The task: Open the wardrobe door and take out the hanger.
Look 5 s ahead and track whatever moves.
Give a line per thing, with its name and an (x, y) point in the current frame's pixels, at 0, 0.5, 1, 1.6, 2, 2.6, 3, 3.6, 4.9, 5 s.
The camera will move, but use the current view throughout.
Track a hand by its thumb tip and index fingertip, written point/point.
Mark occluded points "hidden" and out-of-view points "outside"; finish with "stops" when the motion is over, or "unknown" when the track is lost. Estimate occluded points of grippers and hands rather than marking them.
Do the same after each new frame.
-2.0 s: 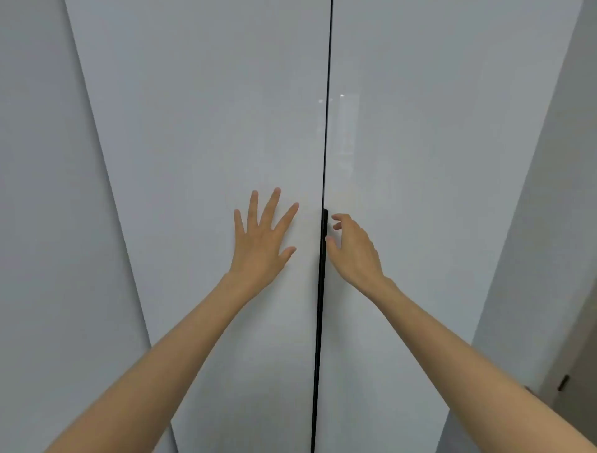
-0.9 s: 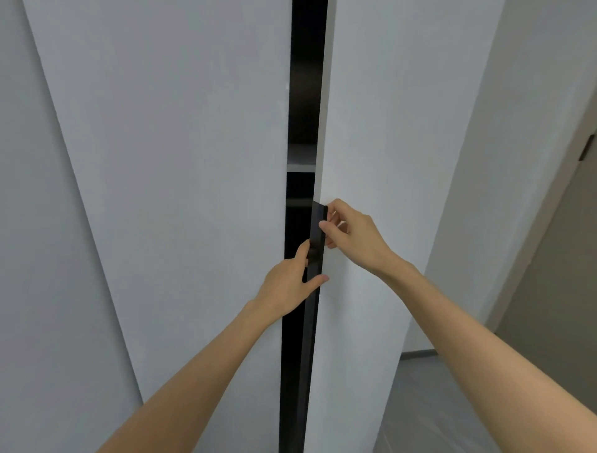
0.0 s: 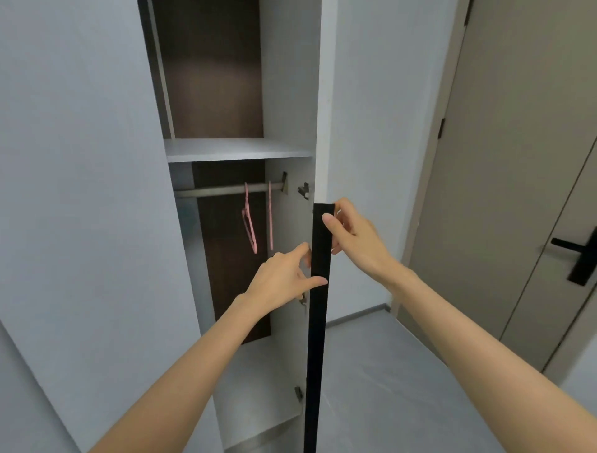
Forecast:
white wardrobe door with black handle: (322, 219) (347, 220) (347, 207) stops
plain white wardrobe door: (93, 234) (93, 234) (93, 234) (93, 234) (93, 234) (85, 213) (93, 224) (57, 250) outside outside
left hand: (325, 277)/(310, 252) (402, 266)/(384, 256) (387, 266)/(377, 250) (231, 260)/(213, 237) (170, 237)/(143, 210) (186, 234)/(135, 201) (187, 240)/(131, 210) (138, 287)/(82, 250) outside outside
right hand: (323, 213)/(330, 221) (413, 206)/(411, 214) (425, 229)/(426, 237) (281, 227)/(274, 218) (196, 208)/(192, 196) (161, 191)/(166, 185) (155, 202)/(163, 194) (109, 236)/(101, 227) outside outside

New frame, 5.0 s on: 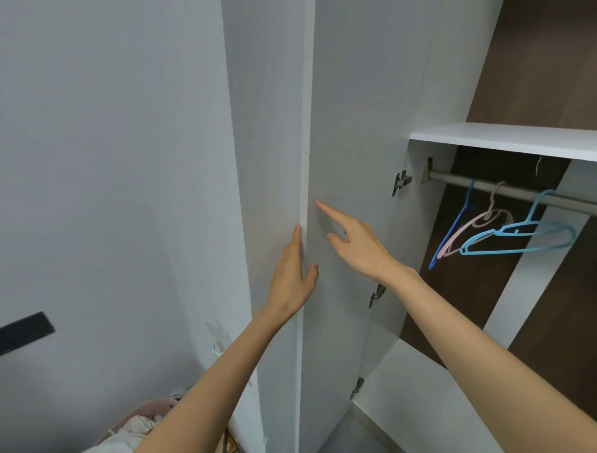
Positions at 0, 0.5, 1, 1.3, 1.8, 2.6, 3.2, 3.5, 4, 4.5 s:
plain white wardrobe door: (345, 210) (324, 215) stops
light blue plastic hanger: (521, 237) (521, 237) (521, 237) (521, 237) (529, 247) (560, 262) (571, 353) (544, 413) (402, 442) (204, 450)
left hand: (315, 264)/(297, 224) (384, 260)/(381, 233) (457, 252)/(455, 229) (453, 236)/(452, 220) (459, 240)/(464, 216) (465, 237)/(472, 213) (516, 293)/(526, 263) (523, 365)/(536, 327) (380, 415)/(391, 408) (164, 420)/(172, 414)
right hand: (331, 234)/(318, 200) (449, 248)/(432, 230) (515, 253)/(506, 242) (498, 239)/(499, 230) (495, 230)/(517, 218) (543, 247)/(580, 214) (590, 334)/(592, 337) outside/(591, 424) outside (182, 432)/(184, 447)

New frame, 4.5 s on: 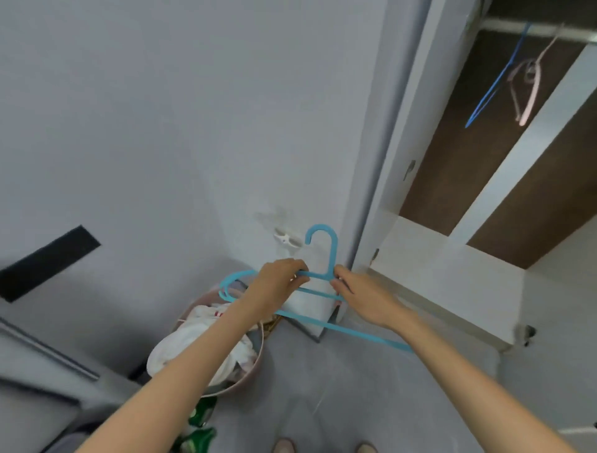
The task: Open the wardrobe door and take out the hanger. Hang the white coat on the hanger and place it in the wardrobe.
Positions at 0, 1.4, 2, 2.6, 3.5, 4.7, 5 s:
light blue plastic hanger: (317, 299) (214, 304) (207, 288) (185, 203) (304, 146) hidden hidden
white coat with red stripes: (201, 346) (201, 346) (202, 327) (185, 249) (286, 252) hidden hidden
left hand: (306, 275)/(306, 271) (219, 361)/(200, 332) (187, 324)/(193, 312) (161, 230)/(170, 209) (290, 168)/(299, 148) unknown
right hand: (331, 278)/(337, 288) (228, 305)/(228, 311) (219, 295)/(223, 300) (187, 241)/(202, 228) (310, 208)/(316, 182) unknown

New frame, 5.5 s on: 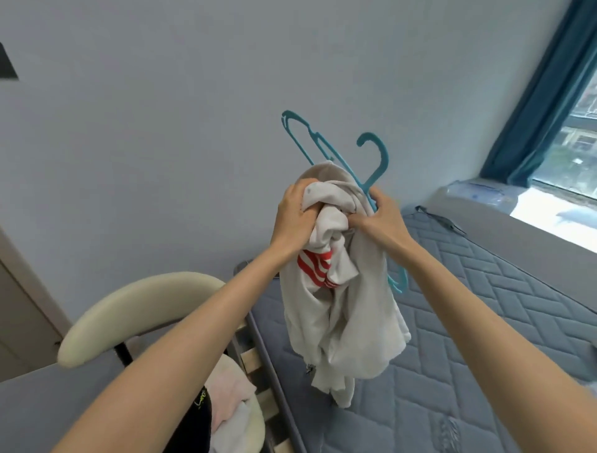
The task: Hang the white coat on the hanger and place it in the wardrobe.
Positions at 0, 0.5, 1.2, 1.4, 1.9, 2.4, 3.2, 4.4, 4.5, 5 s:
light blue plastic hanger: (354, 185) (339, 278) (366, 318) (398, 315) (483, 376) (484, 384) stops
white coat with red stripes: (338, 285) (322, 334) (341, 374) (352, 375) (357, 371) (357, 376) (378, 358) (358, 364) (363, 369) (382, 405)
left hand: (319, 193)/(324, 185) (314, 294)/(317, 283) (342, 337)/(337, 320) (363, 346)/(362, 330) (410, 358)/(412, 344) (371, 353)/(367, 332) (374, 356)/(361, 359) (323, 398)/(326, 389) (329, 382)/(328, 381) (364, 417)/(356, 414)
right hand: (346, 218)/(349, 201) (337, 303)/(346, 298) (358, 334)/(365, 327) (397, 330)/(396, 327) (470, 386)/(473, 374) (408, 359)/(406, 348) (402, 311)/(399, 304) (382, 368)/(376, 363) (385, 356)/(379, 356) (425, 406)/(414, 405)

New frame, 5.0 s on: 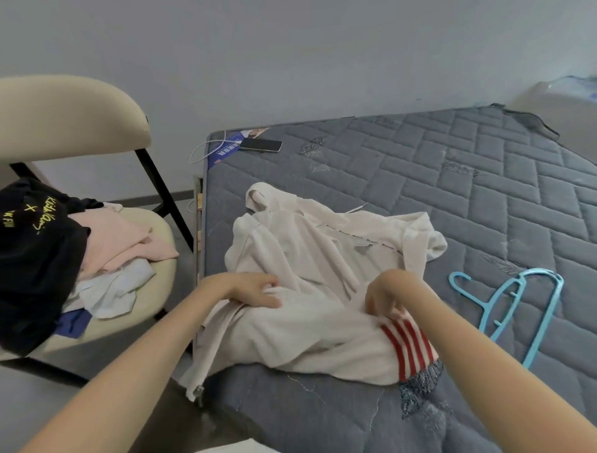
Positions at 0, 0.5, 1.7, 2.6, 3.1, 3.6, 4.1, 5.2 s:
white coat with red stripes: (317, 294) (323, 291) (330, 289) (334, 299) (331, 300) (320, 316) (323, 311) (327, 264)
left hand: (282, 302)/(276, 298) (282, 246)/(283, 250) (236, 295)/(224, 290) (259, 285)/(224, 285) (253, 314)/(248, 305) (214, 329)/(207, 308) (271, 270)/(260, 247) (278, 227)/(269, 204)
right hand: (391, 311)/(378, 311) (358, 303)/(354, 292) (273, 360)/(265, 331) (323, 310)/(322, 306) (355, 341)/(351, 316) (392, 378)/(394, 370) (345, 273)/(343, 277) (404, 193)/(405, 190)

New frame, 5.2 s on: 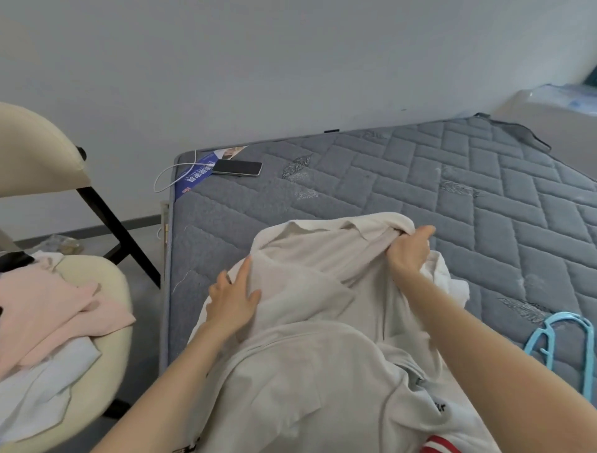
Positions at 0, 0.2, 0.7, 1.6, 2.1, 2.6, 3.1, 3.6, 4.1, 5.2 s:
light blue plastic hanger: (562, 350) (562, 350) (562, 350) (562, 350) (562, 350) (562, 350) (562, 350) (562, 350) (562, 350) (530, 401)
white coat with red stripes: (326, 341) (332, 342) (313, 331) (314, 311) (323, 331) (310, 329) (291, 272) (312, 339) (320, 362) (320, 350)
left hand: (261, 287)/(248, 256) (251, 298)/(230, 266) (238, 287)/(228, 288) (271, 254)/(264, 238) (257, 255)/(248, 233) (152, 234)/(149, 233) (169, 157)/(180, 115) (197, 277)/(215, 258) (233, 324)/(247, 305) (389, 352)/(395, 337)
right hand: (413, 238)/(413, 233) (409, 251)/(429, 245) (308, 251)/(300, 232) (311, 187)/(283, 182) (359, 201)/(346, 200) (347, 261)/(351, 252) (364, 167)/(365, 157) (369, 266)/(361, 271) (366, 328)/(363, 313) (526, 382)/(527, 370)

